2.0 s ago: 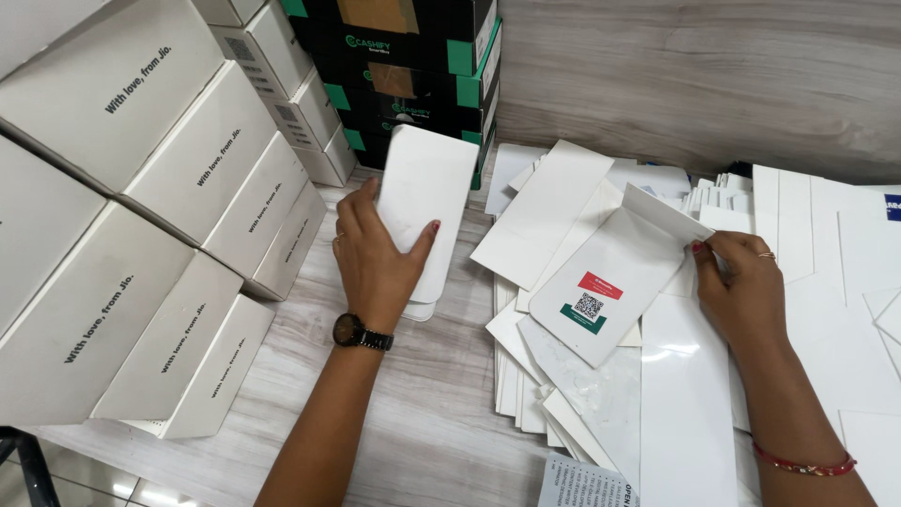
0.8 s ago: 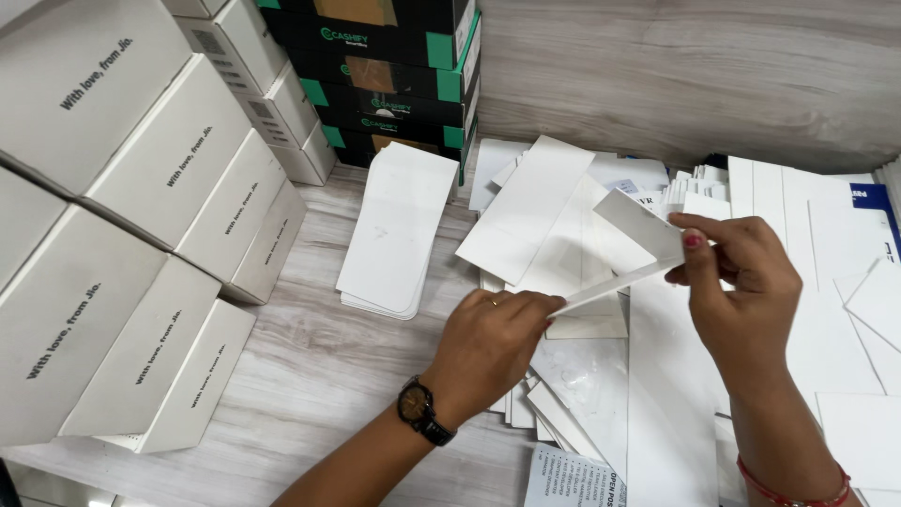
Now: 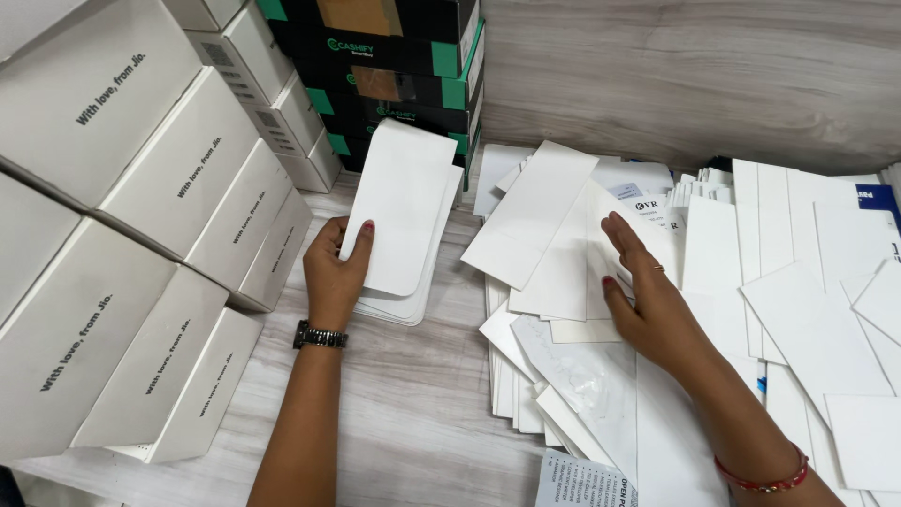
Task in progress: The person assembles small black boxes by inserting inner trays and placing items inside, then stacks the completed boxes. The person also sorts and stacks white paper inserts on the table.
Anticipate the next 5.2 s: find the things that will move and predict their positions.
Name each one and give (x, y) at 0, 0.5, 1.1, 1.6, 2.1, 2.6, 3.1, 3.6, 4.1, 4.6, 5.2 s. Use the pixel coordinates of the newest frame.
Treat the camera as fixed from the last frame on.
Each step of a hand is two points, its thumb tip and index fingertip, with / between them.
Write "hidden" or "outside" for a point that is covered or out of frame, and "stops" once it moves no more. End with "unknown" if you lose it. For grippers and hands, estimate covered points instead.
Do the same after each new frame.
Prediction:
folded white insert with QR label: (401, 207) (406, 210) (396, 209) (375, 203) (345, 202) (350, 199) (348, 209) stops
stack of folded round-cornered white inserts: (415, 268) (415, 268) (397, 222) (375, 216) (345, 215) stops
bunch of rectangular white paper inserts: (536, 218) (536, 218) (536, 218) (536, 218) (536, 218) (536, 218) (536, 218) (549, 211) (573, 219) (568, 233) (527, 273)
left hand: (373, 227)/(366, 222) (430, 260)/(364, 192) (430, 271)/(367, 202) (401, 263)/(354, 194) (378, 254)/(331, 195) (385, 239)/(344, 192) (475, 259)/(459, 218) (549, 266)/(531, 227) (600, 262)/(564, 218) (545, 247)/(550, 246) (513, 280)/(511, 269)
right hand: (609, 284)/(611, 214) (465, 248)/(471, 203) (409, 245)/(439, 190) (399, 265)/(408, 208) (382, 279)/(385, 230) (383, 291)/(385, 236) (500, 368)/(488, 311) (574, 346)/(561, 307) (630, 344)/(618, 314) (658, 304)/(654, 278) (584, 291)/(596, 255)

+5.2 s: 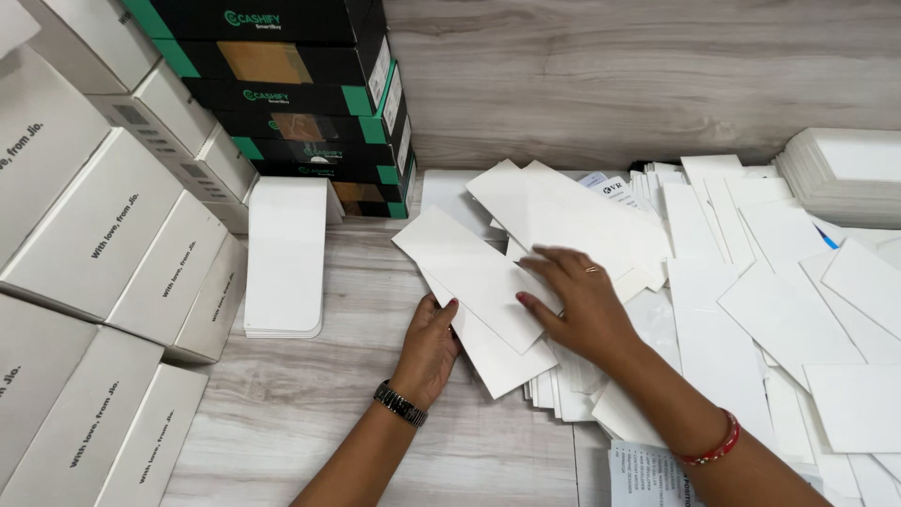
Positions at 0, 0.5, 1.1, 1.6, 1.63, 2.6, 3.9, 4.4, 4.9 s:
bunch of rectangular white paper inserts: (472, 293) (477, 289) (468, 292) (490, 317) (491, 312) (408, 308) (353, 294) (355, 286) (356, 297)
left hand: (456, 303)/(455, 291) (455, 303)/(457, 289) (459, 305)/(452, 278) (466, 337)/(442, 302) (468, 337)/(443, 303) (395, 301)/(369, 273) (371, 299)/(351, 279) (365, 300)/(347, 282) (388, 300)/(382, 277)
right hand: (523, 304)/(531, 269) (531, 288)/(555, 236) (515, 308)/(524, 261) (492, 350)/(490, 319) (493, 347)/(490, 319) (473, 381)/(452, 327) (368, 394)/(383, 322) (371, 385)/(384, 316) (458, 310)/(468, 251)

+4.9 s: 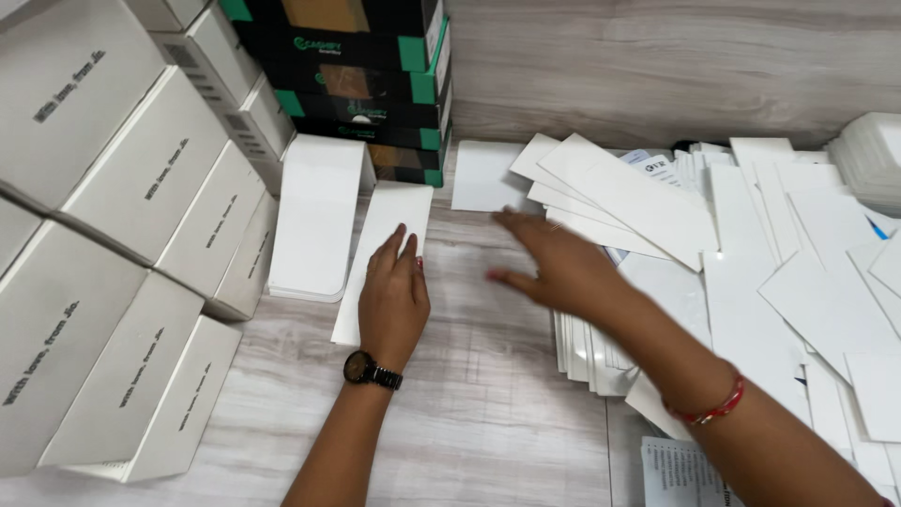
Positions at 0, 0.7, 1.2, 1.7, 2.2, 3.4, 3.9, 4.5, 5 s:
bunch of rectangular white paper inserts: (619, 200) (554, 268) (545, 259) (533, 267) (536, 281) (552, 234) (521, 261) (486, 224) (453, 226)
left hand: (420, 265)/(415, 241) (512, 284)/(519, 282) (509, 283)/(513, 277) (519, 299)/(519, 282) (521, 299)/(517, 279) (495, 294)/(482, 271) (493, 298)/(486, 287) (478, 277)/(469, 261) (454, 262)/(419, 236)
right hand: (492, 280)/(504, 221) (598, 237)/(631, 190) (584, 257)/(615, 194) (590, 244)/(635, 188) (572, 275)/(579, 234) (534, 293)/(537, 251) (520, 302)/(526, 255) (505, 302)/(503, 275) (495, 319)/(485, 297)

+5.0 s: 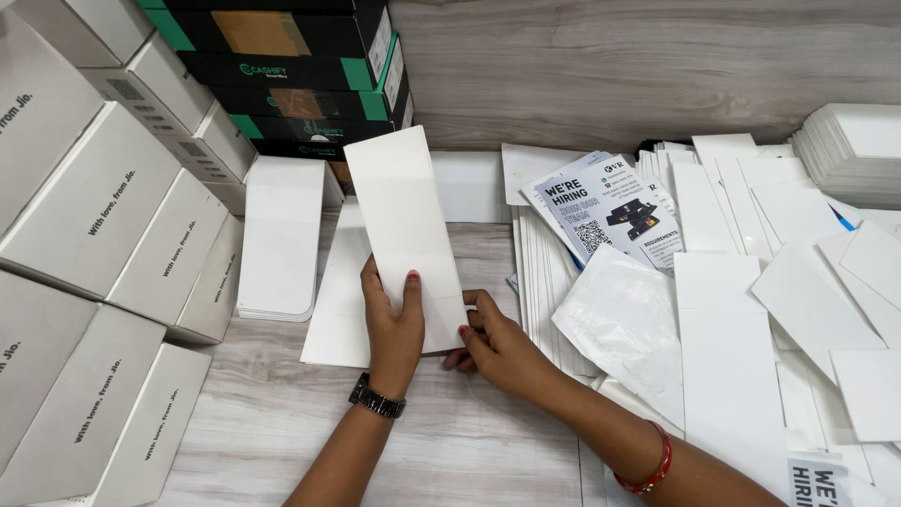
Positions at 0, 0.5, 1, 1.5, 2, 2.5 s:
bunch of rectangular white paper inserts: (338, 293) (338, 293) (338, 293) (339, 278) (351, 274) (351, 274)
bunch of rectangular white paper inserts: (408, 239) (399, 256) (349, 276) stops
left hand: (416, 274)/(381, 249) (444, 297)/(358, 241) (395, 304)/(322, 253) (387, 292)/(328, 251) (446, 295)/(419, 252) (557, 349)/(549, 303)
right hand: (460, 328)/(451, 306) (443, 355)/(433, 316) (429, 372)/(408, 348) (428, 378)/(410, 362) (489, 391)/(469, 338) (658, 355)/(689, 300)

